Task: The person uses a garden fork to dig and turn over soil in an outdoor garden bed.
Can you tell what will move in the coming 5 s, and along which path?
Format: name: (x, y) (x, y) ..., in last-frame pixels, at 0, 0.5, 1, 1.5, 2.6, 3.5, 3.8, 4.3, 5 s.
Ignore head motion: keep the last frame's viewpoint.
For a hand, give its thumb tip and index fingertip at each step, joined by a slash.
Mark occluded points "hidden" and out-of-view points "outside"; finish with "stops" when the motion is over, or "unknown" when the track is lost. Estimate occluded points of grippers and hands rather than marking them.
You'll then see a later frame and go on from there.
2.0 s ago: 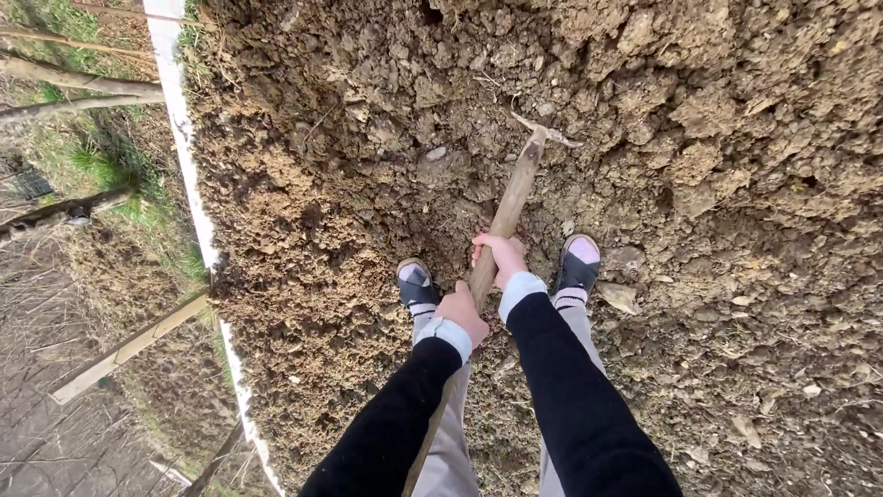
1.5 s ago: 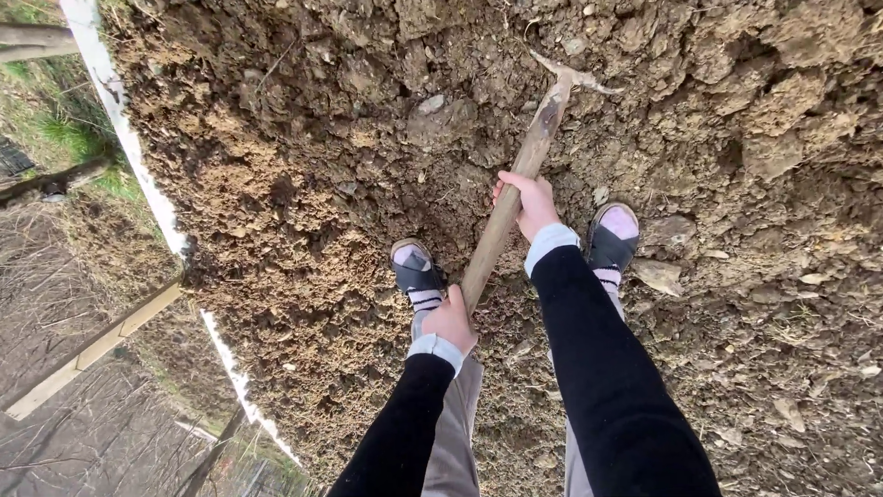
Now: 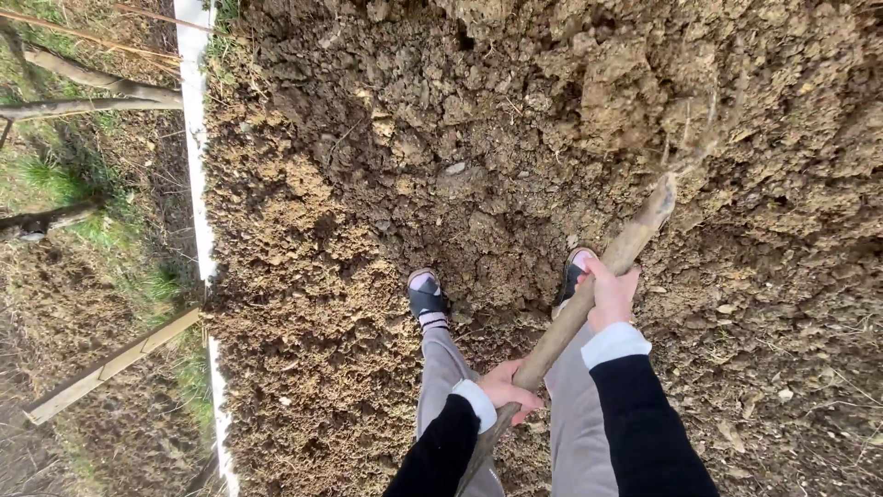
garden fork with wooden handle: (579, 306) (466, 325) (406, 300) (408, 265) (449, 204) (495, 259) (562, 253) (508, 259) (283, 319)
left hand: (542, 408)/(551, 378) (452, 472)/(445, 424) (409, 429)/(395, 387) (429, 348)/(416, 317) (460, 284)/(454, 265) (491, 348)/(481, 315) (552, 339)/(548, 327) (496, 396)/(492, 367) (271, 419)/(288, 365)
right hand: (587, 259)/(613, 262) (453, 284)/(465, 280) (392, 246)/(400, 254) (405, 188)/(407, 207) (438, 165)/(444, 171) (479, 206)/(489, 209) (568, 185)/(617, 164) (496, 208)/(530, 190) (284, 232)/(305, 248)

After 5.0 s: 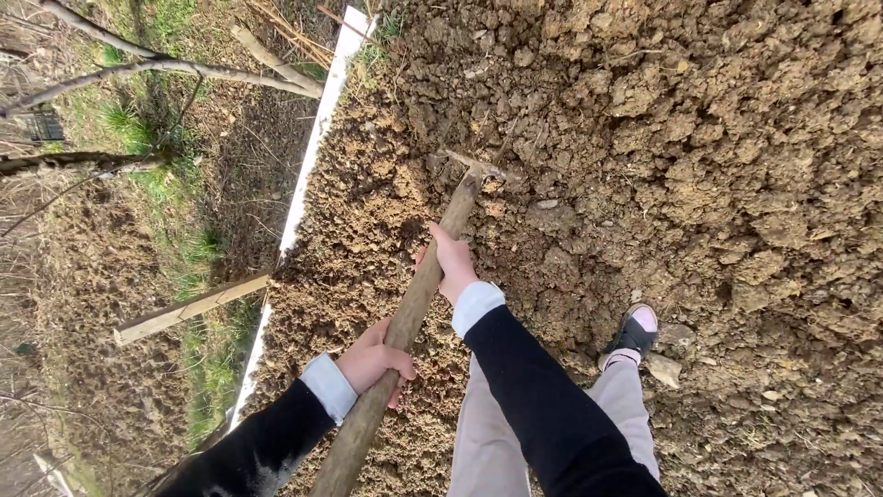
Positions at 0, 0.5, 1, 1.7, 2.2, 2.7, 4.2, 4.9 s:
garden fork with wooden handle: (418, 295) (442, 244) (471, 202) (492, 242) (525, 260) (520, 272) (510, 298) (513, 242)
left hand: (414, 376)/(419, 335) (451, 285)/(448, 271) (485, 237)/(479, 226) (500, 288)/(481, 266) (530, 325)/(511, 301) (521, 356)/(503, 326) (533, 340)/(522, 346) (532, 274)/(519, 276)
right hand: (430, 222)/(434, 240) (450, 168)/(460, 186) (466, 142)/(480, 151) (480, 198)/(486, 200) (519, 219)/(517, 213) (515, 232)/(510, 231) (501, 240)/(509, 249) (509, 201)/(512, 209)

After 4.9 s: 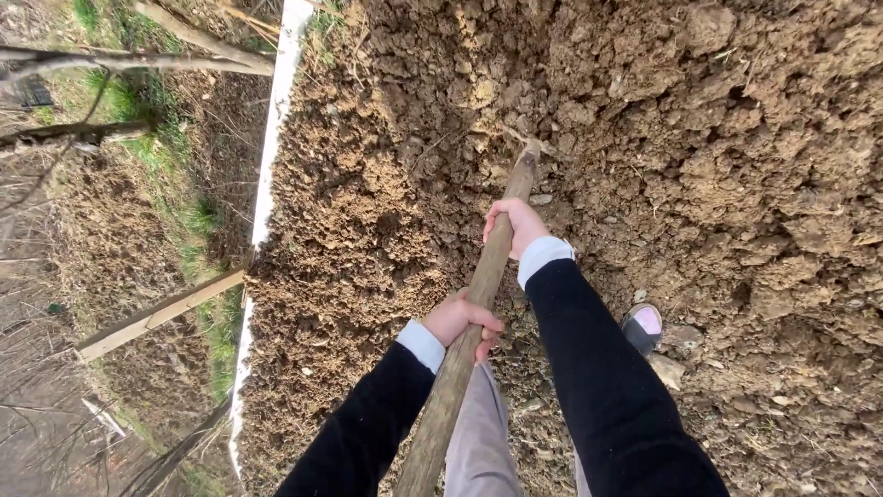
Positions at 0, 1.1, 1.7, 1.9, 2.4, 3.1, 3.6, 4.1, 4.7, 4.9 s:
garden fork with wooden handle: (487, 276) (520, 318) (604, 320) (588, 326) (511, 379) (551, 417) (570, 370) (567, 322) (532, 317) (526, 315)
left hand: (503, 328)/(488, 331) (528, 400)/(523, 376) (593, 446)/(567, 391) (574, 454)/(552, 412) outside/(505, 495) outside (604, 435)/(587, 442) (590, 369)/(575, 374) (527, 380)/(515, 356) (512, 375)/(502, 350)
right hand: (488, 217)/(491, 226) (506, 269)/(516, 271) (611, 272)/(606, 257) (597, 282)/(589, 270) (498, 331)/(505, 329) (545, 341)/(545, 357) (555, 303)/(561, 307) (564, 267)/(568, 272) (525, 278)/(530, 283) (524, 272)/(529, 277)

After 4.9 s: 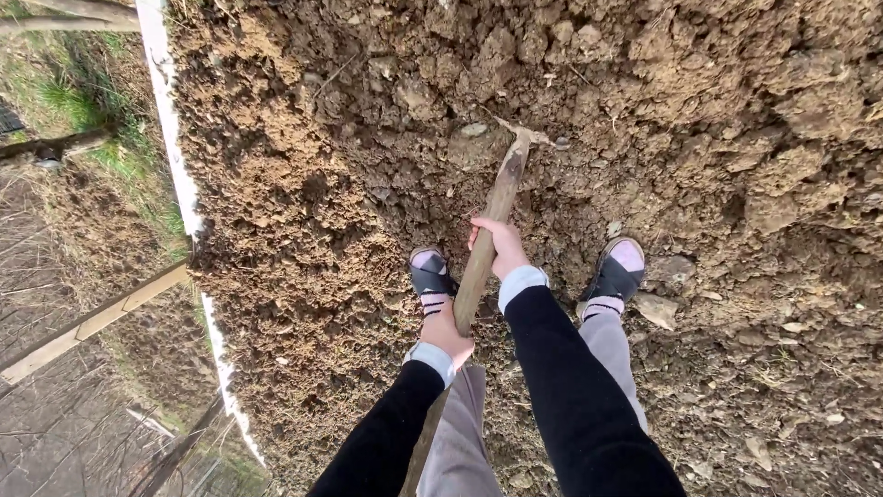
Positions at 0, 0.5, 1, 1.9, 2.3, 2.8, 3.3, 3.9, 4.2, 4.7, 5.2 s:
garden fork with wooden handle: (476, 271) (489, 267) (491, 297) (528, 416) (455, 436) (459, 415) (496, 448) (532, 480) (521, 470) (520, 433) (512, 425)
left hand: (466, 341)/(456, 315) (485, 345)/(470, 320) (485, 388)/(470, 357) outside outside/(444, 458) (456, 465)/(454, 457) outside outside outside outside outside
right hand: (467, 220)/(474, 225) (480, 224)/(488, 228) (480, 259)/(487, 266) (539, 333)/(563, 327) (478, 366)/(470, 385) (497, 365)/(483, 372) (490, 387)/(485, 376) (513, 423)/(523, 405) (504, 414)/(514, 397) (493, 394)/(507, 367) (487, 382)/(501, 362)

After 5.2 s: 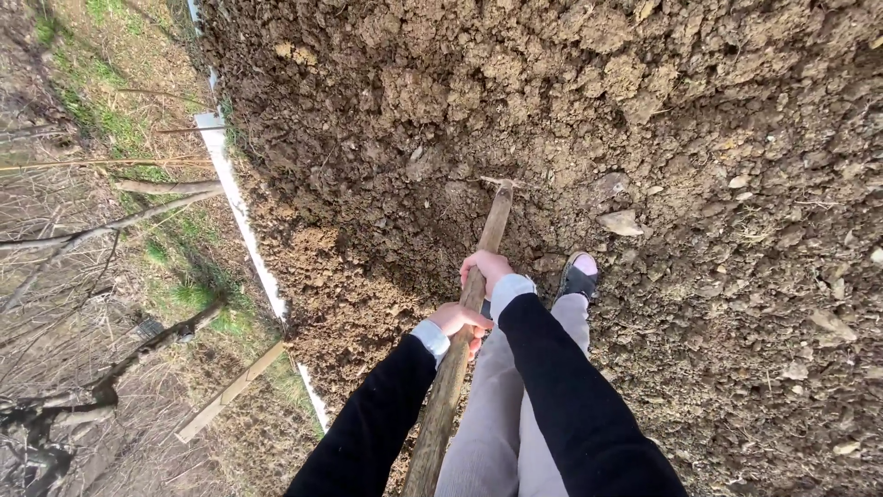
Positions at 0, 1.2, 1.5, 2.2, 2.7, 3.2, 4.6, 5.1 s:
garden fork with wooden handle: (472, 295) (475, 273) (475, 284) (494, 264) (503, 273) (539, 278) (572, 294) (581, 269)
left hand: (492, 331)/(481, 332) (492, 309)/(481, 306) (486, 330)/(477, 322) (493, 319)/(484, 307) (506, 325)/(495, 316) (541, 355)/(528, 334) (590, 346)/(573, 346) (607, 312)/(593, 313)
right hand: (458, 285)/(468, 274) (464, 264)/(473, 256) (461, 281)/(468, 270) (481, 235)/(491, 237) (493, 243)/(501, 246) (516, 244)/(535, 241) (576, 235)/(574, 254) (568, 206)/(576, 233)

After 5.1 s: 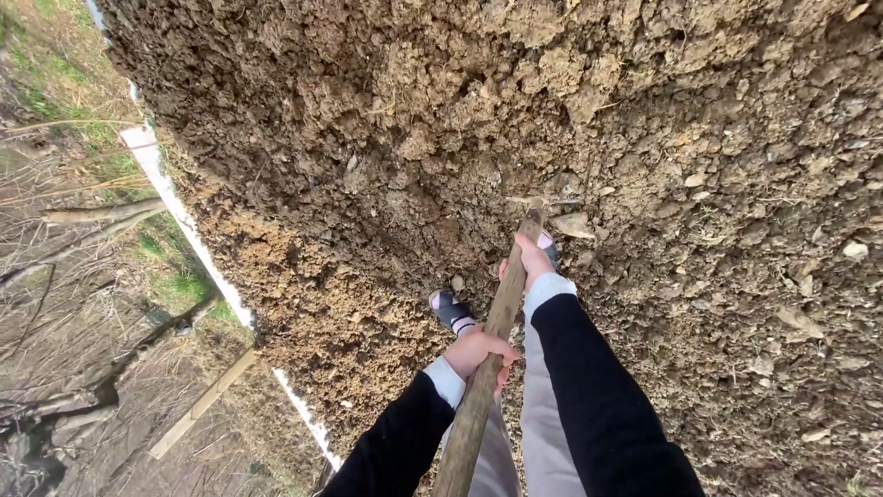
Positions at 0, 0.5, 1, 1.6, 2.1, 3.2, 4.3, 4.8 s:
garden fork with wooden handle: (506, 304) (512, 273) (507, 267) (516, 282) (516, 289) (508, 307) (599, 318) (608, 287)
left hand: (518, 362)/(504, 363) (525, 313)/(514, 308) (514, 329)/(505, 319) (508, 349)/(500, 330) (511, 360)/(498, 337) (495, 406)/(474, 401) (618, 397)/(598, 394) (633, 349)/(617, 339)
right hand: (498, 229)/(515, 251) (502, 204)/(518, 219) (503, 222)/(515, 227) (508, 247)/(514, 249) (508, 258)/(514, 258) (506, 261)/(528, 251) (605, 244)/(601, 263) (611, 223)/(612, 232)

